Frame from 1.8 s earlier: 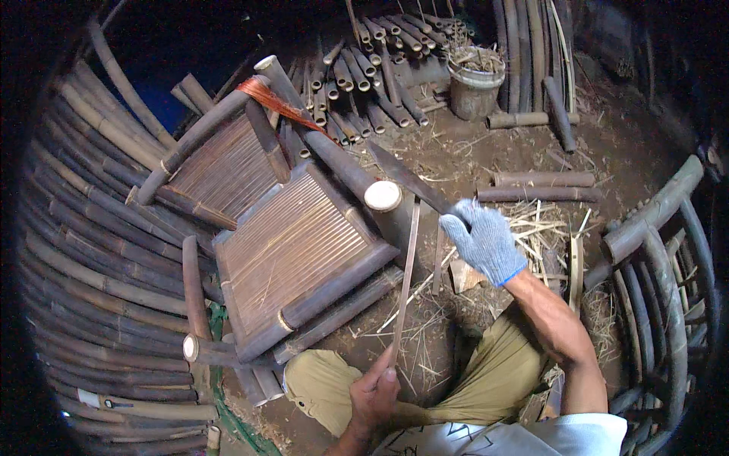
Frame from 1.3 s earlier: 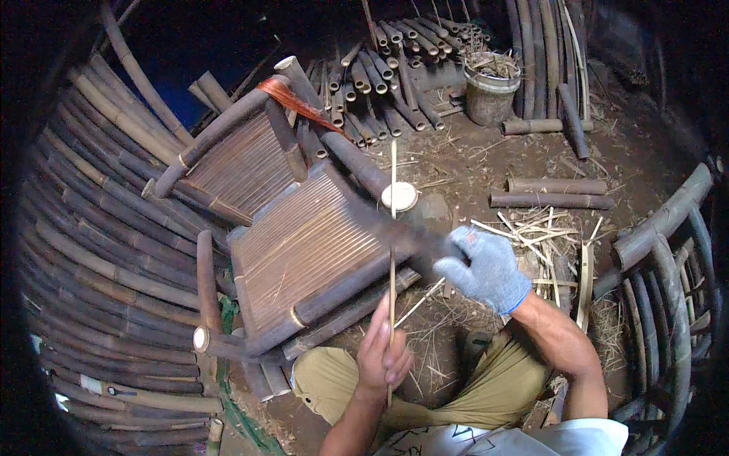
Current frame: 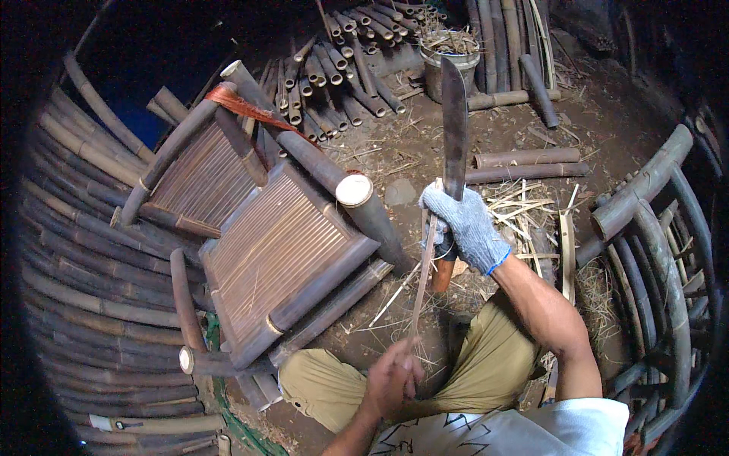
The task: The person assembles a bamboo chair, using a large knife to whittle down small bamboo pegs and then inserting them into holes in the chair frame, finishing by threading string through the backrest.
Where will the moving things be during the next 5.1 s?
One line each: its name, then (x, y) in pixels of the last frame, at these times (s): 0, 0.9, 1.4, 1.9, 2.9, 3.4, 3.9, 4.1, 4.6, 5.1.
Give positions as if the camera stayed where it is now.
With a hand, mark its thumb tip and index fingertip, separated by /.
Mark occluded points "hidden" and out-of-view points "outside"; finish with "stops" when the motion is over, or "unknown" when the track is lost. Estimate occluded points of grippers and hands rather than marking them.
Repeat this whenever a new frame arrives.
large knife with wooden handle: (454, 154) (407, 165) (369, 224) (413, 132) (411, 132) (357, 249) (350, 298) (355, 253) (355, 261) (363, 236)
thin bamboo strip: (421, 291) (396, 278) (388, 288) (378, 294) (382, 315) (375, 287) (355, 275) (373, 295) (365, 307) (372, 311)
left hand: (408, 356)/(413, 335) (385, 347)/(377, 320) (377, 325)/(386, 299) (363, 374)/(374, 341) (363, 355)/(375, 329) (373, 328)/(376, 302) (365, 320)/(360, 299) (377, 334)/(369, 310) (370, 352)/(361, 328) (371, 361)/(364, 336)
right hand: (428, 190)/(429, 210) (427, 204)/(439, 207) (397, 252)/(421, 240) (435, 186)/(444, 188) (414, 187)/(434, 185) (389, 261)/(410, 242) (380, 305)/(405, 278) (386, 276)/(411, 257) (390, 271)/(413, 255) (382, 266)/(404, 251)

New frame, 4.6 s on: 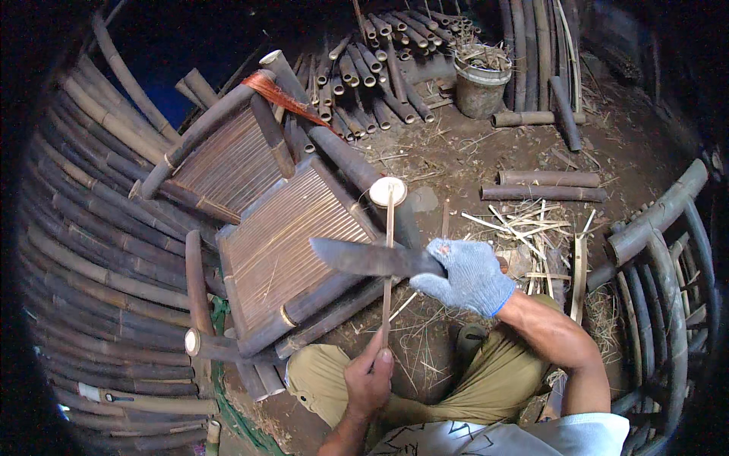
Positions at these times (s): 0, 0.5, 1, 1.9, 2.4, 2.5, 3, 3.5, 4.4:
large knife with wooden handle: (384, 261) (395, 237) (369, 302) (373, 286) (437, 143) (434, 159) (433, 171) (467, 137) (356, 159)
thin bamboo strip: (386, 308) (392, 312) (375, 283) (368, 313) (394, 320) (391, 320) (422, 313) (412, 304) (190, 164)
left hand: (387, 352)/(380, 328) (387, 361)/(381, 337) (366, 327)/(375, 301) (355, 344)/(375, 315) (376, 359)/(392, 334) (375, 359)/(392, 335) (416, 324)/(417, 301) (380, 352)/(376, 321) (193, 155)/(190, 158)
right hand: (418, 274)/(440, 261) (412, 268)/(431, 256) (402, 306)/(427, 282) (403, 292)/(430, 267) (448, 202)/(453, 206) (451, 204)/(452, 210) (438, 220)/(444, 202) (475, 147)/(459, 184) (378, 170)/(382, 156)

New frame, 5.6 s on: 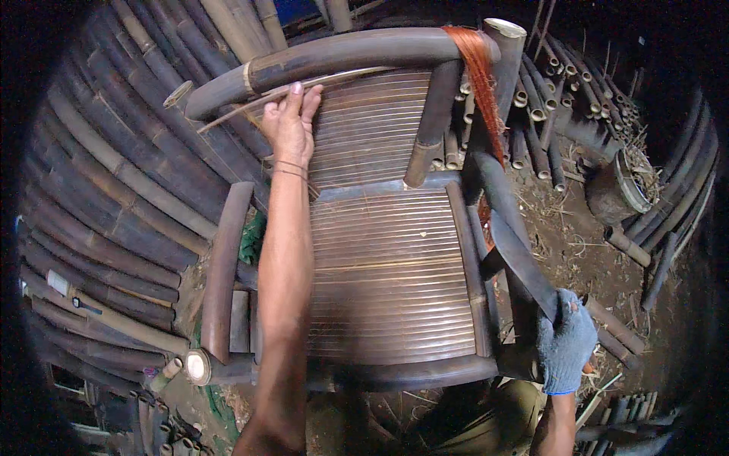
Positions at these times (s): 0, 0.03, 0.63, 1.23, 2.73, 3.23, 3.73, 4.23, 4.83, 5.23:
large knife with wooden handle: (531, 274) (530, 273) (537, 277) (652, 193) (700, 266) (537, 353) (616, 279) (493, 398) (548, 311) (512, 382)
thin bamboo strip: (290, 90) (292, 91) (266, 98) (519, 393) (514, 367) (528, 379) (533, 374) (535, 360) (512, 366) (529, 351)
left hand: (295, 84)/(291, 83) (294, 84)/(291, 84) (234, 111)/(239, 110) (507, 408)/(489, 421) outside/(456, 416) (473, 432)/(506, 388) (453, 451)/(478, 412) (483, 419)/(513, 386) (442, 447)/(460, 412) (467, 437)/(477, 396)
right hand: (548, 313)/(560, 294) (548, 313)/(561, 293) (550, 316)/(564, 291) (603, 266)/(572, 278) (671, 307)/(668, 300) (534, 413)/(558, 386) (604, 341)/(609, 331) (507, 431)/(543, 399) (570, 360)/(588, 342) (533, 411)/(559, 390)

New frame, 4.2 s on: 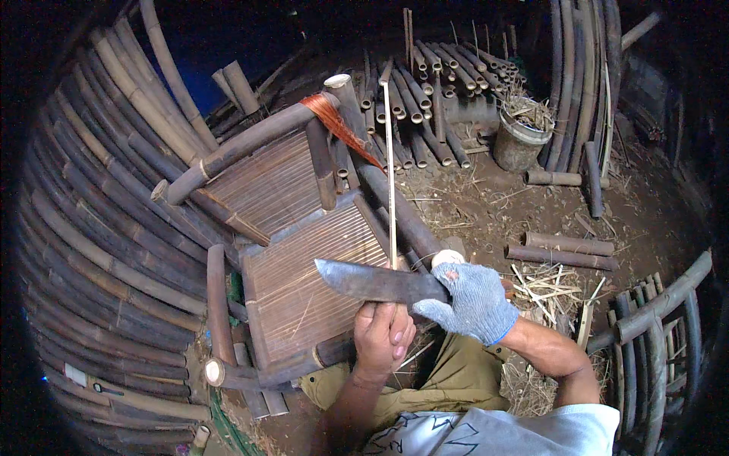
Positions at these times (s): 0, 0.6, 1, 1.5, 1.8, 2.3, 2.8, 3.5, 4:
large knife with wooden handle: (390, 285) (405, 224) (399, 272) (483, 151) (390, 293) (412, 234) (511, 154) (385, 290) (405, 245)
thin bamboo strip: (393, 245) (408, 271) (398, 249) (439, 279) (386, 261) (407, 275) (459, 290) (390, 263) (397, 292)
left hand: (382, 295)/(396, 270) (389, 348)/(396, 323) (394, 324)/(388, 295) (405, 371)/(407, 343) (371, 315)/(389, 296) (385, 338)/(396, 309) (407, 379)/(421, 356) (376, 304)/(392, 278) (378, 329)/(392, 303)
right hand: (417, 308)/(439, 279) (444, 247)/(460, 234) (427, 286)/(450, 270) (486, 195)/(496, 200) (422, 305)/(449, 286) (433, 261)/(458, 249) (499, 186)/(481, 201) (412, 305)/(436, 281) (426, 272)/(451, 253)

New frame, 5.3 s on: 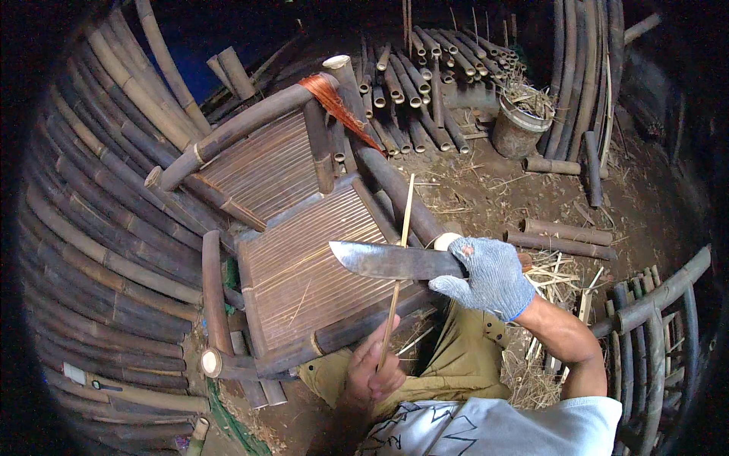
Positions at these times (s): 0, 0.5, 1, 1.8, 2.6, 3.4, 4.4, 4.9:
large knife with wooden handle: (408, 263) (411, 252) (410, 266) (408, 198) (405, 209) stops
thin bamboo strip: (394, 299) (396, 302) (392, 305) (233, 174) (231, 154) (246, 150) stops
left hand: (371, 345)/(395, 317) (368, 358)/(395, 335) (378, 356)/(386, 331) (233, 175)/(229, 177) (233, 155)/(228, 153) (235, 150)/(213, 154) (222, 160)/(200, 184) (221, 162)/(201, 176)
right hand: (435, 283)/(456, 263) (439, 272)/(461, 253) (440, 277)/(458, 257) (424, 215)/(439, 206) (423, 223)/(437, 209) (430, 224)/(438, 206) (429, 221)/(440, 203) (425, 219)/(437, 205)

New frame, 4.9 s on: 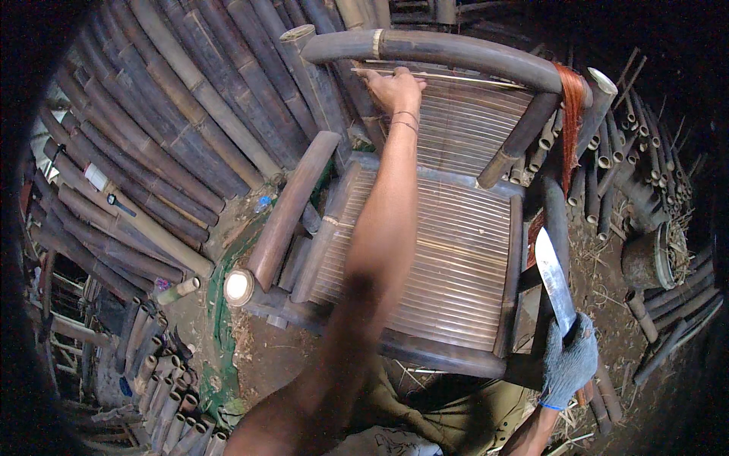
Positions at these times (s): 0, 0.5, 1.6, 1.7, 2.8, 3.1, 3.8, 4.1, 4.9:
large knife with wooden handle: (558, 292) (559, 293) (558, 293) (572, 285) (562, 328) (528, 350) (553, 332) (646, 299) (558, 327)
thin bamboo strip: (439, 76) (446, 79) (306, 76) (328, 124) (500, 362) (497, 374) (490, 380) (472, 364) (491, 383)
left hand: (399, 69)/(362, 67) (406, 67)/(396, 62) (290, 69)/(295, 63) (323, 92)/(339, 85) (468, 371)/(508, 355) (470, 377)/(509, 357) (444, 404)/(485, 379) (425, 393)/(461, 368) (454, 397)/(487, 374)
right hand: (561, 322)/(578, 318) (562, 323)/(581, 316) (557, 321)/(575, 316) (570, 318)/(587, 310) (565, 378)/(595, 365) (527, 389)/(565, 374) (553, 372)/(580, 365) (623, 350)/(627, 349) (548, 375)/(577, 365)

